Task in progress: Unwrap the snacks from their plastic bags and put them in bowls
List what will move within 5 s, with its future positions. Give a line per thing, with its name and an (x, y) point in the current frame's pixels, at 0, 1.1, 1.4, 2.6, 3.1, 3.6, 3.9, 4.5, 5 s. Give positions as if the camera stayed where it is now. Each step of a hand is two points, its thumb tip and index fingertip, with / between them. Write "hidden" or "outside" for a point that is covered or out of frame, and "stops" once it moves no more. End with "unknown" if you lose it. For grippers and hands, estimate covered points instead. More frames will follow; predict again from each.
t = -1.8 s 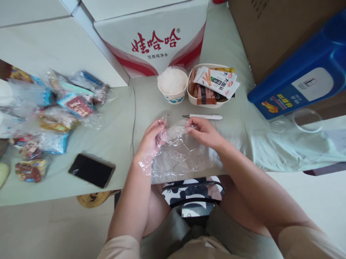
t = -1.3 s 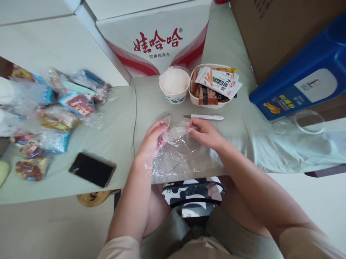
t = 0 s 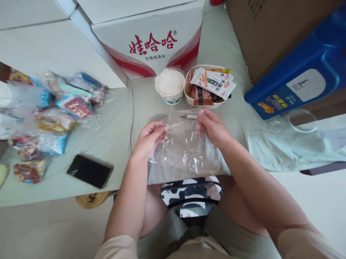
clear plastic wrap: (183, 144) (180, 133) (180, 132) (182, 133) (182, 133) (182, 132) (181, 134) (181, 139) (178, 161)
left hand: (168, 129)/(163, 126) (152, 125)/(146, 110) (151, 122)/(144, 110) (154, 122)/(155, 122) (155, 124)/(157, 124) (157, 125)/(158, 125) (155, 124)/(156, 126) (148, 119)/(147, 126) (164, 127)/(165, 133)
right hand: (193, 116)/(200, 119) (207, 113)/(211, 100) (205, 116)/(207, 104) (206, 117)/(205, 114) (206, 117)/(206, 114) (206, 116)/(205, 116) (202, 122)/(202, 122) (204, 125)/(205, 128) (180, 160)/(178, 155)

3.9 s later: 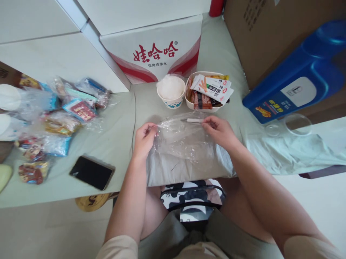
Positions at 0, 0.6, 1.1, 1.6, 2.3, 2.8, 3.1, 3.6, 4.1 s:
clear plastic wrap: (181, 137) (181, 141) (178, 163) (180, 147) (175, 146) (177, 148) (180, 144) (182, 143) (181, 146)
left hand: (156, 127)/(158, 129) (150, 122)/(149, 129) (165, 130)/(166, 136) (179, 137)/(183, 132) (175, 140)/(178, 130) (171, 131)/(170, 137) (173, 134)/(171, 125) (167, 128)/(163, 129) (175, 135)/(171, 132)
right hand: (202, 125)/(202, 125) (203, 128)/(204, 131) (181, 162)/(178, 158) (182, 138)/(180, 136) (186, 135)/(180, 130) (187, 133)/(188, 140) (187, 134)/(190, 128) (189, 134)/(191, 129) (185, 138)/(187, 128)

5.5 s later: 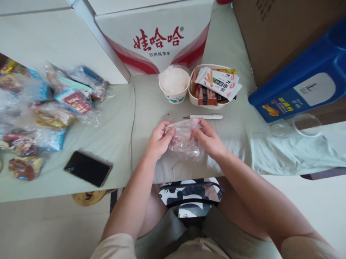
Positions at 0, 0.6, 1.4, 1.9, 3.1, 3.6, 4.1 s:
clear plastic wrap: (184, 140) (184, 140) (185, 132) (205, 123) hidden hidden hidden
left hand: (178, 126)/(172, 129) (175, 134)/(170, 130) (183, 132)/(183, 126) (169, 123)/(169, 123) (160, 124)/(159, 128) (157, 126)/(157, 129) (169, 103)/(162, 94)
right hand: (187, 131)/(188, 130) (198, 131)/(194, 134) (190, 132)/(191, 124) (203, 128)/(213, 130) (168, 91)/(165, 93) (219, 100)/(218, 99) (215, 106)/(220, 108)

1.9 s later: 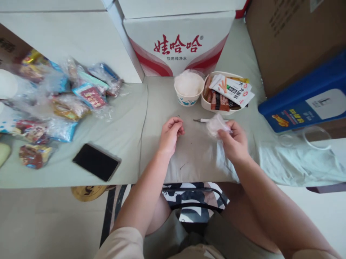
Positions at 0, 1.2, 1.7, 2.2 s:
left hand: (182, 123)/(181, 123) (174, 122)/(173, 127) (170, 125)/(171, 128) (182, 103)/(176, 94)
right hand: (216, 130)/(225, 133) (181, 93)/(178, 95) (235, 104)/(233, 103) (226, 111)/(230, 113)

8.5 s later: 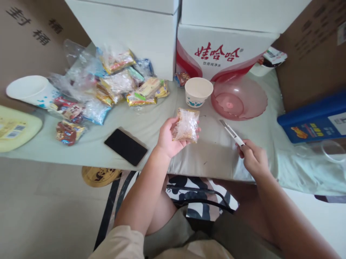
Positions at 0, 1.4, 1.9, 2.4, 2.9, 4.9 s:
white craft knife: (234, 135) (242, 127) stops
yellow snack packet: (187, 126) (207, 128) (220, 139) (219, 138) (218, 133) hidden
clear plastic wrap: (187, 124) (211, 129) (208, 137) (215, 140) (216, 135) (196, 136)
right hand: (241, 144)/(235, 146) (231, 145)/(225, 136) (243, 137)/(236, 133) (230, 143)/(221, 139) (226, 142)/(221, 142) (198, 142)/(200, 130)

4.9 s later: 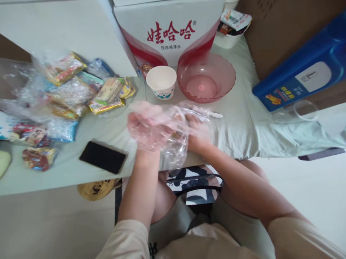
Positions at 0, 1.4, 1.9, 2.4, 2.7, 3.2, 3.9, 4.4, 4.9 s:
clear plastic wrap: (170, 131) (188, 120) (188, 112) (186, 115) (187, 119) (189, 130) (192, 134) (192, 120) (192, 126)
left hand: (135, 104)/(158, 104) (161, 110)/(159, 110) (151, 106)/(146, 108) (148, 104)/(141, 102) (164, 120)/(157, 111) (150, 112)/(147, 119) (139, 94)/(170, 105) (182, 121)/(181, 117) (179, 111)/(178, 125)
right hand: (175, 136)/(175, 124) (216, 107)/(216, 111) (222, 108)/(215, 108) (228, 104)/(232, 98) (224, 111)/(223, 104) (220, 120)/(220, 127) (190, 133)/(190, 138) (204, 116)/(200, 115) (208, 123)/(205, 130)

